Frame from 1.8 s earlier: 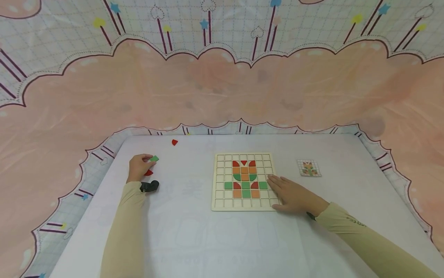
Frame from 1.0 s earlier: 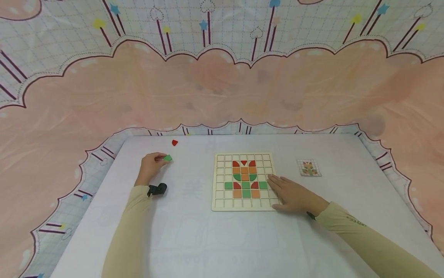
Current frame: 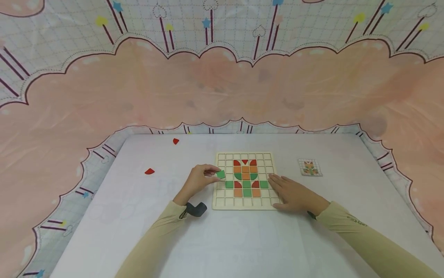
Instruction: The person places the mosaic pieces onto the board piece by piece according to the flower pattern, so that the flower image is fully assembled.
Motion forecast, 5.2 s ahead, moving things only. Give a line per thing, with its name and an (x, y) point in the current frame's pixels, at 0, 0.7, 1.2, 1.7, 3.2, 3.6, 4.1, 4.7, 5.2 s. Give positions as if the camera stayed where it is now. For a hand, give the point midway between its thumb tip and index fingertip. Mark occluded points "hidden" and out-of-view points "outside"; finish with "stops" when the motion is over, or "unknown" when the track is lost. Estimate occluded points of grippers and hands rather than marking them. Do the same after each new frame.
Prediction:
green square mosaic tile: (221, 175) (245, 195) (248, 201) stops
red quarter-circle mosaic tile: (176, 141) (176, 141) (176, 141) (176, 141) (176, 141) (177, 142) (183, 147) (184, 151) (183, 153)
left hand: (216, 176) (240, 196) (242, 202) (241, 202) (172, 139) (175, 143) (178, 147) (180, 152) (179, 154)

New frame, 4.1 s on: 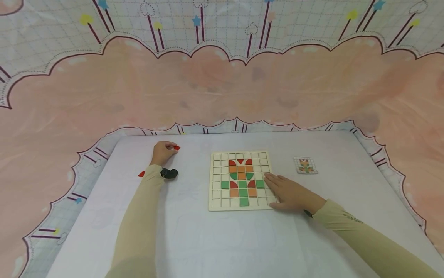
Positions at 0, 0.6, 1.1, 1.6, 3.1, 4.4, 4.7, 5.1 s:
red quarter-circle mosaic tile: (177, 148) (178, 153) (177, 155) (184, 159) (226, 193) stops
red quarter-circle mosaic tile: (142, 175) (142, 175) (142, 175) (142, 175) (142, 175) (142, 175) (143, 174) (153, 175)
left hand: (172, 148) (174, 153) (174, 155) (181, 160) (220, 193) (140, 168) (139, 173) (147, 175)

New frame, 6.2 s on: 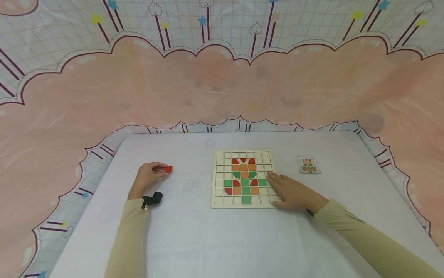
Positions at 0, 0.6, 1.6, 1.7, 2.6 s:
red quarter-circle mosaic tile: (168, 169) (201, 168) (252, 182) (254, 183) (262, 190)
left hand: (164, 171) (196, 171) (246, 184) (250, 186) (257, 191)

